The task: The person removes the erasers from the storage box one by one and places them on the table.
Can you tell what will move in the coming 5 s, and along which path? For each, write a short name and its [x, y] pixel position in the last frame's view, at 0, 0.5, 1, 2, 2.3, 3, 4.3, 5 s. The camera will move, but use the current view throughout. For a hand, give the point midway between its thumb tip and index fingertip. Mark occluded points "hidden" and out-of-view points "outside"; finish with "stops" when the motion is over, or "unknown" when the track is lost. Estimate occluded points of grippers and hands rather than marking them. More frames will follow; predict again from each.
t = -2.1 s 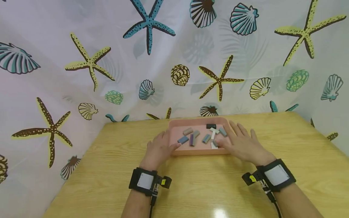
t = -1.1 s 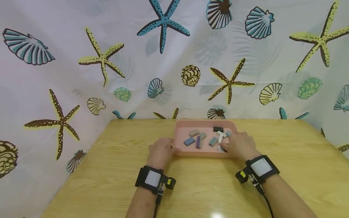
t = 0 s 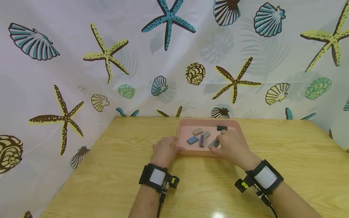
dark gray eraser: [214, 144] [195, 158] [186, 172] stops
long white eraser: [224, 138] [224, 138] [224, 138] [224, 138] [224, 138] [224, 137] [207, 149] [199, 174]
right hand: [214, 146] [194, 157] [188, 171] [212, 142] [220, 138] [223, 139] [204, 149] [196, 173]

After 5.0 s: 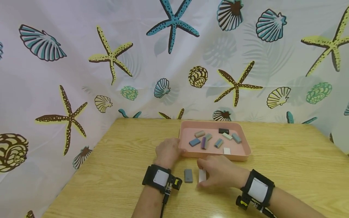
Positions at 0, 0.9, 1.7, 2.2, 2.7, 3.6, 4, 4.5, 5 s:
short white eraser: [227, 151] [227, 151] [227, 151] [226, 150] [225, 142] [216, 157] [214, 168] [213, 176] [213, 177]
right hand: [200, 175] [216, 145] [226, 147] [227, 147] [225, 142] [217, 156] [214, 165] [214, 173] [214, 175]

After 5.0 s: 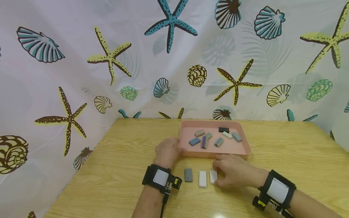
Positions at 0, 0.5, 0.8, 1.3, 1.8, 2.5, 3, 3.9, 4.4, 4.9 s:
teal-blue eraser: [219, 142] [219, 142] [219, 142] [218, 142] [219, 141] [216, 142] [218, 151] [225, 178] stops
right hand: [214, 174] [215, 143] [216, 137] [215, 139] [215, 140] [213, 142] [216, 149] [222, 176] [219, 169] [212, 145]

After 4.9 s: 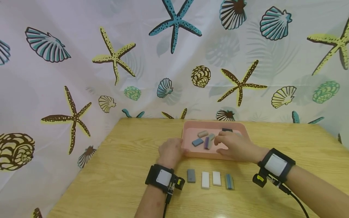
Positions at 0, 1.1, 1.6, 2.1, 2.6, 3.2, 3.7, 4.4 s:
purple eraser: [207, 143] [207, 143] [209, 141] [213, 145] [222, 157] [233, 173] [238, 176] [240, 181]
right hand: [215, 147] [206, 143] [209, 143] [213, 146] [221, 157] [231, 173] [236, 176] [236, 179]

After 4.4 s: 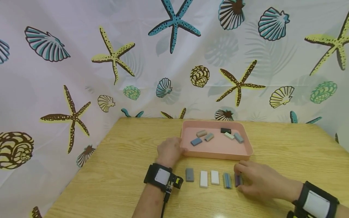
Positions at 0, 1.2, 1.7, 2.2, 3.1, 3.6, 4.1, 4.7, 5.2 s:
wide blue eraser: [196, 142] [196, 142] [194, 141] [196, 143] [207, 142] [219, 151] [231, 160] [244, 170] [247, 175]
right hand: [235, 178] [199, 139] [190, 140] [193, 142] [200, 140] [214, 149] [225, 158] [236, 166] [239, 172]

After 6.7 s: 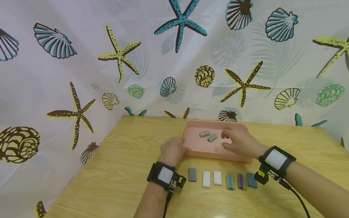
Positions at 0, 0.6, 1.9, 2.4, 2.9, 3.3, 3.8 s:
gray-green eraser: [212, 137] [212, 137] [212, 139] [218, 141] [227, 148] [236, 155] [256, 167]
right hand: [221, 141] [212, 134] [210, 135] [214, 139] [223, 148] [232, 154] [249, 167]

